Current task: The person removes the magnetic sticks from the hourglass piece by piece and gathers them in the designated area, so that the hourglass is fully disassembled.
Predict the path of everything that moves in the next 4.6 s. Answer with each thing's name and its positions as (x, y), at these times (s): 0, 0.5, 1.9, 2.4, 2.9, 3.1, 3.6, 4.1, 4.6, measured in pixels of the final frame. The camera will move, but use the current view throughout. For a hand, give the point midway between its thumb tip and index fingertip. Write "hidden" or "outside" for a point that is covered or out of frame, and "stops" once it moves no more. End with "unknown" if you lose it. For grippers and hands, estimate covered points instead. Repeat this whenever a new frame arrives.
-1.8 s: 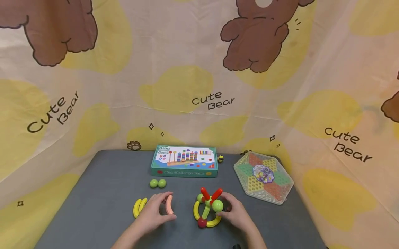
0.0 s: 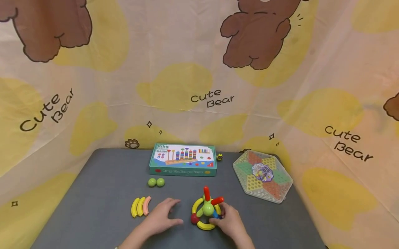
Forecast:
green magnetic ball: (208, 209) (202, 210) (202, 202) (203, 203) (203, 201) (201, 200) (194, 192) (182, 183) (169, 180)
red magnetic stick: (218, 201) (215, 205) (216, 211) stops
red magnetic stick: (206, 194) (205, 195) (217, 197) stops
left hand: (179, 212) (192, 216) (200, 202) (205, 206) (204, 205) (204, 204) (197, 193) (184, 185) (169, 181)

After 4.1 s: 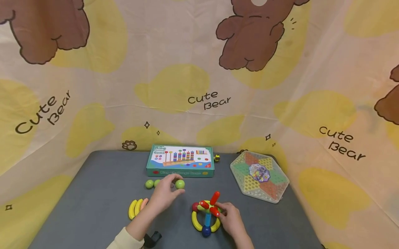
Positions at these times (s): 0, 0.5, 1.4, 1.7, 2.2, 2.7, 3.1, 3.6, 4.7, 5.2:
green magnetic ball: (180, 184) (167, 182) stops
green magnetic ball: (210, 207) (210, 207) (210, 207) (210, 207) (210, 207) (208, 206) (206, 206) (205, 207) (203, 209) (197, 210)
red magnetic stick: (214, 212) (214, 212) (214, 212) (214, 212) (214, 212) (212, 211) (210, 211) (208, 212) (226, 203) (228, 209)
red magnetic stick: (214, 198) (214, 198) (214, 198) (214, 198) (214, 198) (212, 197) (209, 197) (208, 197) (207, 197) (202, 199)
red magnetic stick: (204, 205) (204, 205) (204, 205) (204, 205) (204, 205) (202, 204) (199, 204) (198, 205) (197, 206) (190, 204)
blue magnetic stick: (208, 220) (208, 220) (208, 220) (208, 220) (208, 220) (206, 219) (203, 219) (202, 220) (202, 220) (194, 221)
yellow magnetic ring base with balls and red stick: (206, 216) (206, 216) (206, 216) (206, 216) (206, 216) (204, 216) (202, 216) (201, 216) (200, 217) (195, 218)
left hand: (181, 186) (167, 183) (166, 184) (166, 183) (168, 183) (185, 206) (191, 213) (193, 215) (191, 213) (184, 210)
right hand: (214, 210) (213, 209) (214, 210) (214, 209) (214, 209) (212, 209) (209, 209) (202, 211) (223, 201) (224, 208)

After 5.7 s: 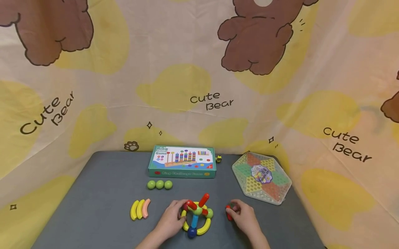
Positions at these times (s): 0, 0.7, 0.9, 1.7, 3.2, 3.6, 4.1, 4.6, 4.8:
red magnetic stick: (203, 200) (203, 200) (204, 201) (205, 202) (224, 199) (234, 205) (233, 210) stops
red magnetic stick: (192, 205) (192, 205) (193, 205) (193, 206) (193, 206) (194, 205) (199, 195) stops
blue magnetic stick: (195, 221) (195, 221) (194, 222) (194, 222) (193, 223) (193, 222) (193, 211) (193, 208) (192, 208)
left hand: (186, 211) (185, 213) (185, 214) (186, 213) (186, 208) (193, 221) (190, 213) (188, 212) (188, 210)
right hand: (225, 207) (213, 197) (208, 197) (200, 202) (222, 195) (232, 202) (231, 208) (234, 201) (234, 197)

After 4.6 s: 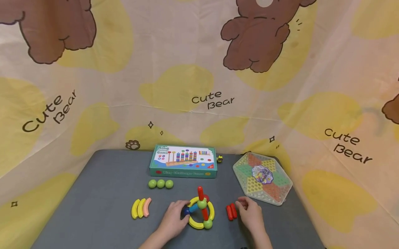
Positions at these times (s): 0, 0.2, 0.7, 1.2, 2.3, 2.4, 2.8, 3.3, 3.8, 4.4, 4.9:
red magnetic stick: (201, 194) (200, 193) (202, 194) (204, 195) (222, 191) (224, 193) (238, 199) (238, 210) stops
left hand: (189, 211) (188, 210) (189, 209) (189, 211) (188, 210) (188, 211) (189, 211) (189, 212) (189, 209) (204, 213) (203, 214)
right hand: (235, 201) (235, 197) (214, 195) (199, 194) (218, 190) (221, 191) (235, 201) (236, 211) (241, 207) (212, 215) (204, 216)

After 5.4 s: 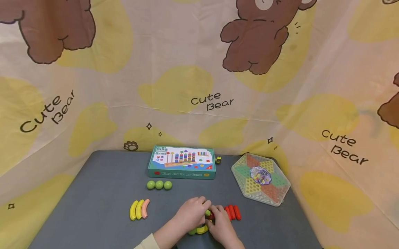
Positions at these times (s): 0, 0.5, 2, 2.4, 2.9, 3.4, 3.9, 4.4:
green magnetic ball: (204, 207) (205, 206) (178, 182) (178, 184) (177, 185) (178, 186) stops
left hand: (204, 213) (208, 209) (178, 183) (177, 185) (177, 186) (179, 185) (182, 187) (183, 213)

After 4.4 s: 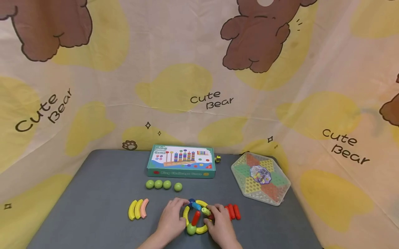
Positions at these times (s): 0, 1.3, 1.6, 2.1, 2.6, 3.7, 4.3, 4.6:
light green magnetic stick: (206, 211) (212, 204) (222, 201) (241, 200) (241, 207) hidden (241, 211) (241, 211)
blue magnetic stick: (196, 206) (197, 205) (198, 206) (198, 211) (200, 213) (204, 213) stops
left hand: (183, 213) (192, 227) (187, 223) (186, 218) (183, 221) (186, 217) (191, 219) (192, 220)
right hand: (202, 215) (208, 206) (219, 201) (238, 201) (240, 209) (219, 208) (200, 213) (197, 215)

